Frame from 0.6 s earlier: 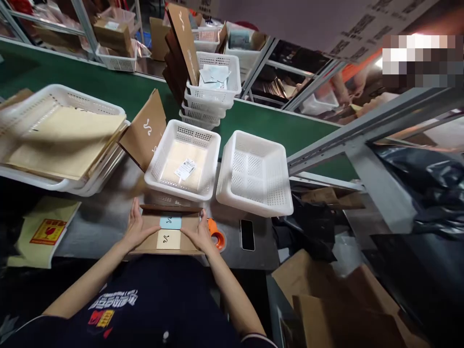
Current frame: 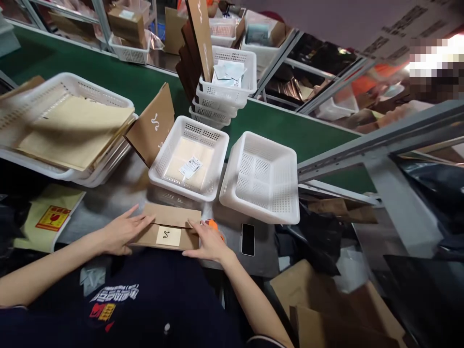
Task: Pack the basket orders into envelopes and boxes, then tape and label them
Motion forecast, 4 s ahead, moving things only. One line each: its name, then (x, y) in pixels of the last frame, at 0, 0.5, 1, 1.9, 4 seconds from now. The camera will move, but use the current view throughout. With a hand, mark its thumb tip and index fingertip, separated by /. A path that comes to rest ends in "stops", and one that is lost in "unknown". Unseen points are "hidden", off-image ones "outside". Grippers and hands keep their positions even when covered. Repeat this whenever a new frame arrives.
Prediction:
brown cardboard box: (168, 229) (170, 223) (171, 226) (168, 241) (165, 244)
orange tape dispenser: (215, 229) (215, 229) (217, 233) (173, 247) (169, 245)
left hand: (138, 247)/(155, 218) (151, 217)/(145, 204) (154, 215)/(156, 201) (151, 224)/(154, 223) (158, 242)/(164, 222)
right hand: (185, 257)/(187, 221) (201, 227)/(215, 216) (210, 240)/(208, 241) (175, 260)/(183, 253) (173, 254)/(182, 253)

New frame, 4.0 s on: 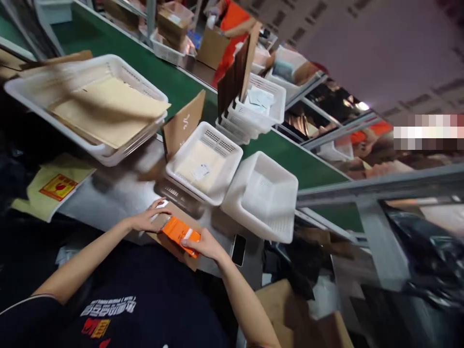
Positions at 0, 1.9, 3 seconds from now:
brown cardboard box: (170, 235) (160, 215) (162, 225)
orange tape dispenser: (181, 235) (223, 242) (225, 260)
white shipping label: (202, 172) (202, 172) (188, 207)
left hand: (163, 231)/(171, 214) (181, 251)/(203, 230) (162, 199)/(161, 198)
right hand: (183, 244)/(189, 246) (214, 239)/(216, 240) (205, 220)/(197, 215)

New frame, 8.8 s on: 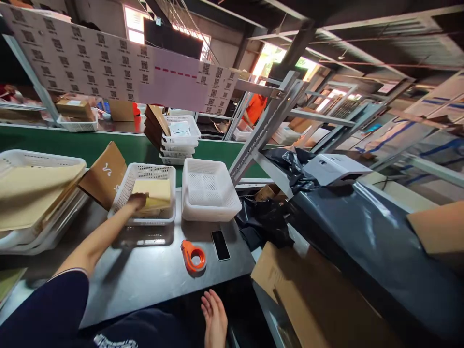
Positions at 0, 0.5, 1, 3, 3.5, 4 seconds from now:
large yellow padded envelope: hidden hidden (99, 272) (112, 267) stops
white packet with round beige pad: hidden (149, 200) (144, 200) (170, 254) (180, 233) (180, 234)
small yellow printed envelope: hidden (153, 187) (153, 187) (153, 187) (164, 185) (157, 185)
right hand: (212, 295)/(211, 291) (167, 217)/(165, 216) (148, 199)/(153, 187) (180, 253)/(181, 243) (186, 234)/(185, 233) (189, 234)/(187, 235)

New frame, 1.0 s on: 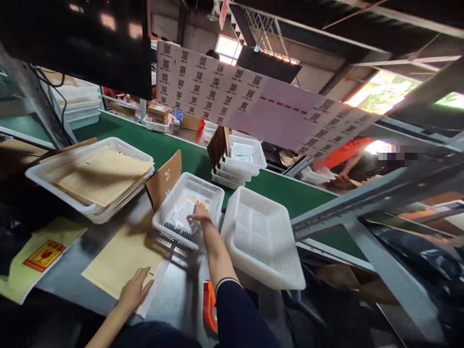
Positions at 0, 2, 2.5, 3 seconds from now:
large yellow padded envelope: (127, 263) (136, 263) stops
white packet with round beige pad: (186, 214) (200, 301) (214, 276) (217, 282)
small yellow printed envelope: (199, 203) (199, 203) (209, 205) (204, 205)
left hand: (149, 276)/(151, 269) (209, 226)/(215, 225) (209, 203)/(206, 202) (208, 227)/(209, 223)
right hand: (190, 214)/(197, 203) (209, 305)/(211, 288) (219, 280)/(217, 276) (226, 287)/(220, 282)

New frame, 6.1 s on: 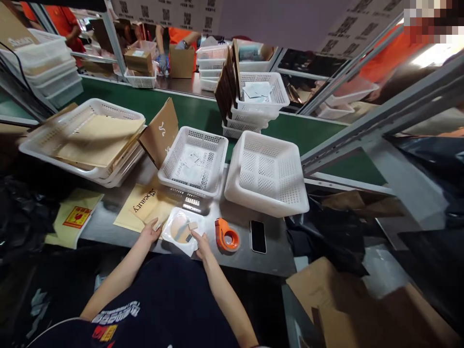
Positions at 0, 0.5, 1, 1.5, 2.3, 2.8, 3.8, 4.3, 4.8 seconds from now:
white packet with round beige pad: (182, 230) (179, 237) (175, 240) (177, 228) (174, 231) (183, 222) (185, 219) (187, 214) (186, 213)
small yellow printed envelope: (150, 206) (152, 207) (152, 208) (155, 212) (157, 205) (168, 203) stops
left hand: (157, 213)/(157, 214) (160, 214)/(156, 219) (155, 216)/(151, 216) (160, 220)/(155, 223) (156, 213)/(154, 215) (166, 217)/(163, 219) (162, 214)/(159, 217) unknown
right hand: (191, 231)/(191, 227) (189, 236)/(189, 232) (184, 237)/(184, 233) (185, 228)/(186, 224) (184, 229)/(185, 223) (192, 221)/(193, 218) (196, 218)/(197, 214) (198, 214)/(198, 211) (195, 212)/(196, 209)

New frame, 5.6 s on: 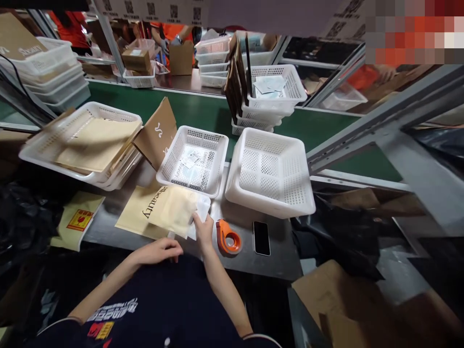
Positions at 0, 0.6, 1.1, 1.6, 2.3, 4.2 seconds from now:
white packet with round beige pad: (199, 211) (179, 215) (175, 228) hidden hidden hidden
small yellow printed envelope: (173, 210) (175, 226) (173, 232) (170, 235) (172, 244) (157, 209)
left hand: (184, 243)/(183, 248) (181, 226)/(178, 230) (172, 229)/(169, 233) (167, 240)/(169, 236) (173, 236)/(176, 240) (149, 230)/(149, 221)
right hand: (194, 211)/(194, 210) (180, 220)/(177, 221) (176, 225)/(174, 220) (185, 228)/(182, 232) (171, 234)/(173, 237) (160, 219)/(159, 223)

